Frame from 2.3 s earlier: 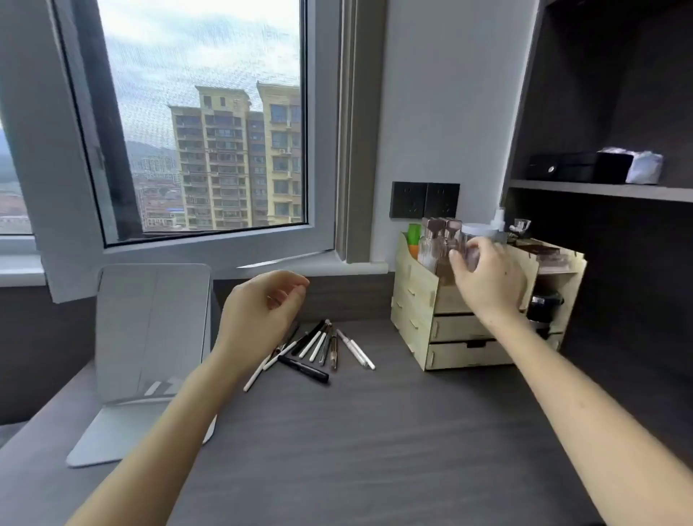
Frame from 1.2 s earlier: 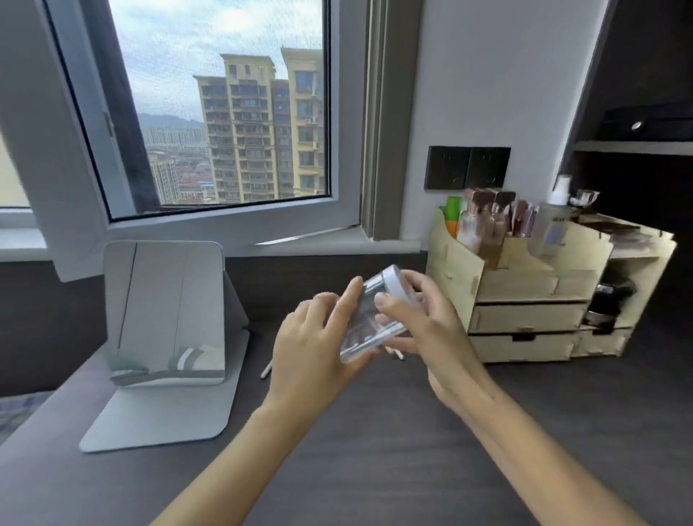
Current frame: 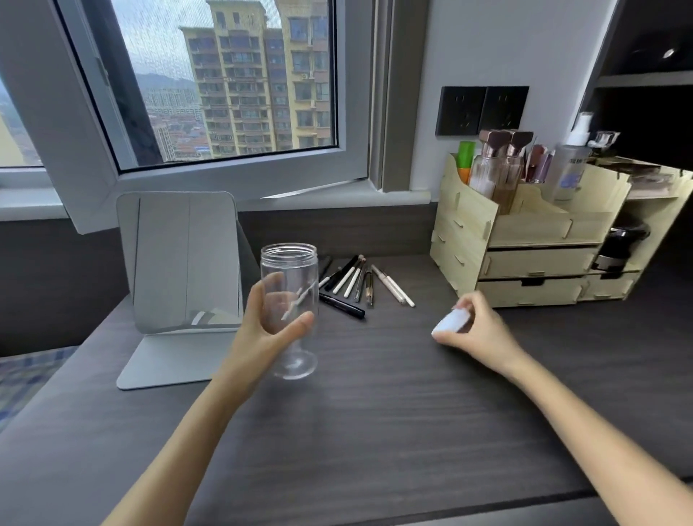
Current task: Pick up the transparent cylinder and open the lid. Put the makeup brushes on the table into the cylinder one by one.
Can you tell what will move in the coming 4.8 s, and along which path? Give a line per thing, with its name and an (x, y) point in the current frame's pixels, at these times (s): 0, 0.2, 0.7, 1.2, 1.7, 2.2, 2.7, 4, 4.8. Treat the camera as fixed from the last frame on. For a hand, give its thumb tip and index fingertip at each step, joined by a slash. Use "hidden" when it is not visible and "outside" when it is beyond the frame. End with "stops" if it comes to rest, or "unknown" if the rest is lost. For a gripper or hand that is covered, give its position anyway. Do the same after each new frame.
transparent plastic cylinder: (290, 310) (293, 300) (317, 304) (306, 295) (306, 301) (300, 299) (300, 298) (307, 307) (311, 307)
white round lid: (452, 323) (444, 328) (430, 322) (410, 314) stops
pale pink makeup brush: (388, 284) (388, 284) (386, 261) (384, 233) (304, 315) (297, 320) (298, 320) (304, 328) (307, 329)
brown and gold makeup brush: (368, 287) (368, 287) (368, 287) (368, 287) (368, 287) (368, 287) (378, 270) (301, 321) (306, 321)
slim white brush with copper tip: (401, 291) (401, 291) (401, 291) (401, 291) (401, 291) (401, 291) (401, 291) (401, 291) (413, 253)
left hand: (318, 321)/(293, 277) (324, 312)/(289, 276) (321, 322)/(288, 275) (316, 319)/(278, 272) (310, 321)/(277, 275) (302, 321)/(273, 276) (301, 321)/(274, 275) (302, 330)/(284, 281) (305, 328)/(287, 281)
right hand: (432, 338)/(454, 313) (434, 345)/(452, 328) (380, 267)/(386, 258) (386, 224)/(395, 190) (329, 294)/(325, 289) (378, 271)/(381, 277) (380, 281)/(378, 290) (352, 291)/(343, 292) (389, 273)/(392, 268)

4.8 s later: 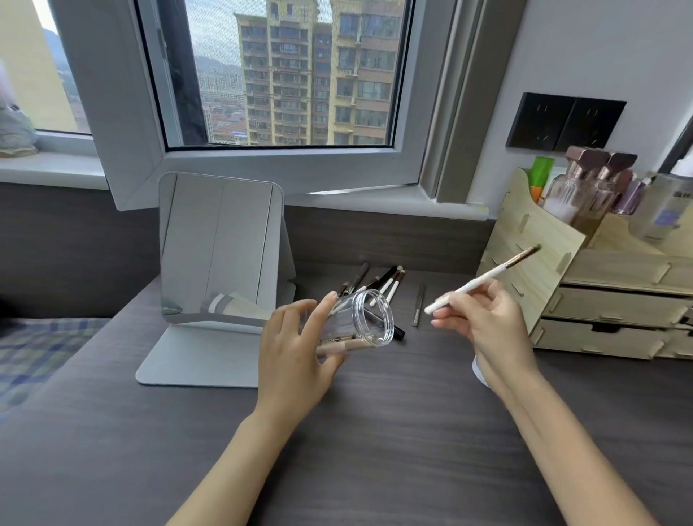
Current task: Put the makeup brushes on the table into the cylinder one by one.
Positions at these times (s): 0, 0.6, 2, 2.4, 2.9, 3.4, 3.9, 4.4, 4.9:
transparent plastic cylinder: (352, 323) (353, 324) (345, 322) (337, 306) (336, 305) (341, 316) (342, 314) (335, 306) (339, 308)
slim white brush with copper tip: (481, 280) (354, 330) hidden hidden hidden hidden hidden hidden hidden
short gray makeup pencil: (418, 306) hidden (360, 328) hidden hidden hidden hidden hidden hidden
thick black makeup pen: (394, 331) hidden hidden (383, 324) (436, 263) (392, 269) (327, 336) stops
white brush with pink tip: (393, 289) (393, 289) (393, 289) (393, 289) (393, 289) (393, 289) (393, 289) (387, 299) (439, 276)
left hand: (342, 345)/(331, 291) (346, 344)/(333, 290) (342, 343)/(328, 289) (334, 335)/(309, 280) (337, 335)/(308, 279) (348, 346)/(323, 284) (342, 345)/(317, 284) (337, 337)/(309, 280) (339, 338)/(311, 280)
right hand: (448, 298)/(454, 294) (388, 322)/(389, 322) (380, 311)/(374, 306) (399, 315)/(404, 315) (434, 295)/(424, 294) (362, 290)/(359, 290) (412, 280)/(404, 287) (390, 282)/(406, 282) (434, 286)/(458, 245)

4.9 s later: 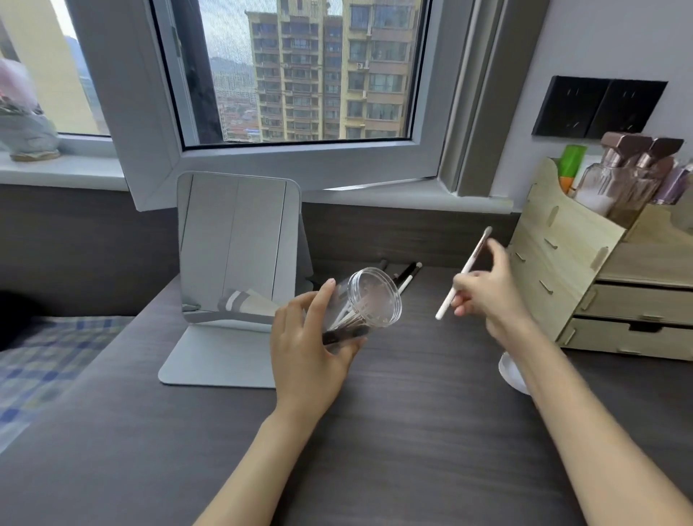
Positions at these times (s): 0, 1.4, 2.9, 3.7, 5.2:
transparent plastic cylinder: (360, 308) (343, 298) (335, 294) (362, 314) (328, 294)
thick black makeup pen: (345, 333) (330, 326) (323, 324) (346, 338) (317, 322)
white brush with pink tip: (462, 273) (347, 305) hidden hidden hidden
white eyeshadow brush: (405, 283) (436, 297) (344, 285) hidden hidden
long black makeup pencil: (403, 275) (403, 275) (419, 279) (442, 252) (330, 307)
long white makeup brush: hidden hidden (382, 282) hidden (399, 315)
left hand: (359, 338)/(331, 280) (351, 329)/(314, 274) (348, 324)/(305, 273) (362, 344)/(333, 284) (346, 324)/(297, 273)
right hand: (457, 284)/(482, 241) (429, 304)/(434, 301) (422, 289)/(430, 284) (435, 255)/(498, 191) (438, 312)/(434, 323)

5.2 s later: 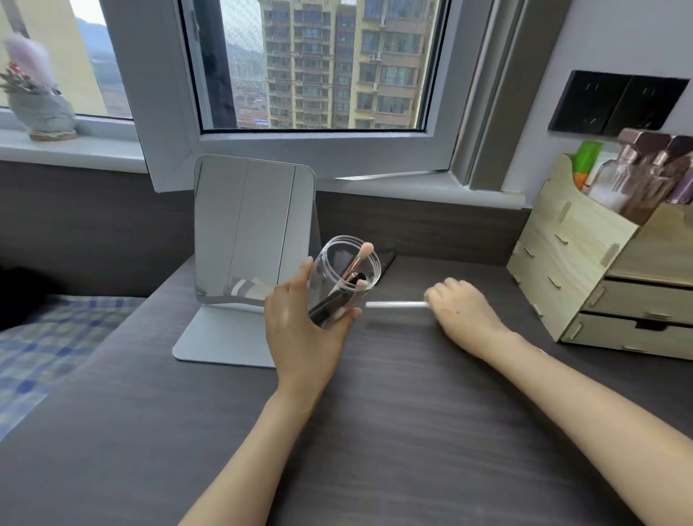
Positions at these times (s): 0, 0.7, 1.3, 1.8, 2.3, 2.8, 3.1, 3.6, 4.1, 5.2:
transparent plastic cylinder: (340, 279) (355, 292) (370, 299) (316, 273) (333, 278) (379, 311) (371, 307) (315, 271) (311, 273) (377, 314)
thick black makeup pen: (328, 306) (345, 315) (356, 321) hidden hidden hidden hidden hidden hidden hidden
long black makeup pencil: (341, 292) (358, 305) (370, 312) hidden hidden hidden hidden hidden hidden hidden
long white makeup brush: (406, 305) (428, 273) (378, 288) hidden hidden hidden hidden hidden hidden hidden
silver makeup pencil: (388, 261) (388, 261) (380, 271) (376, 275) (400, 284) (435, 304) (402, 309) (322, 262) (318, 262) hidden
thin white brush with dark tip: hidden hidden hidden (370, 280) (370, 280) (370, 280) (370, 280) (370, 280) (362, 293) hidden
left hand: (356, 309)/(311, 257) (354, 324)/(329, 266) (368, 323)/(344, 266) (344, 300)/(291, 259) (352, 307)/(304, 260) (374, 330)/(359, 274) (374, 335)/(354, 273) (347, 299)/(294, 260) (347, 298)/(290, 261) (381, 336)/(359, 280)
right hand: (446, 302)/(441, 314) (437, 269)/(439, 273) (413, 256)/(401, 274) (387, 277)/(376, 255) (416, 277)/(411, 276) (424, 299)/(449, 302) (401, 309)/(404, 303) (390, 279)/(381, 266) (392, 313)/(391, 312) (406, 298)/(394, 300)

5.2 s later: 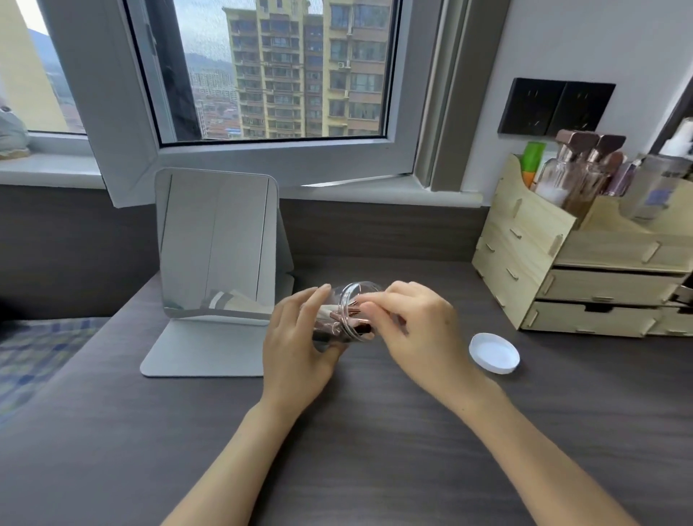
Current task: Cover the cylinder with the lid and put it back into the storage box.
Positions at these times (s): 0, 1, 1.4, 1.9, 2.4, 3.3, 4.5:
transparent plastic cylinder: (344, 316) (354, 320) (366, 330) (360, 387) (373, 372) (691, 155) (646, 190)
white round lid: (494, 352) (408, 329) (415, 324) (434, 335) (426, 309) outside (691, 136)
left hand: (350, 336)/(325, 283) (353, 339)/(338, 288) (374, 355)/(368, 295) (379, 411)/(403, 366) (406, 392)/(409, 322) (486, 238)/(473, 201) (471, 231)/(471, 215)
right hand: (366, 297)/(357, 300) (384, 353)/(397, 282) (382, 354)/(392, 283) (420, 381)/(389, 309) (400, 305)/(382, 280) outside (639, 153)/(675, 124)

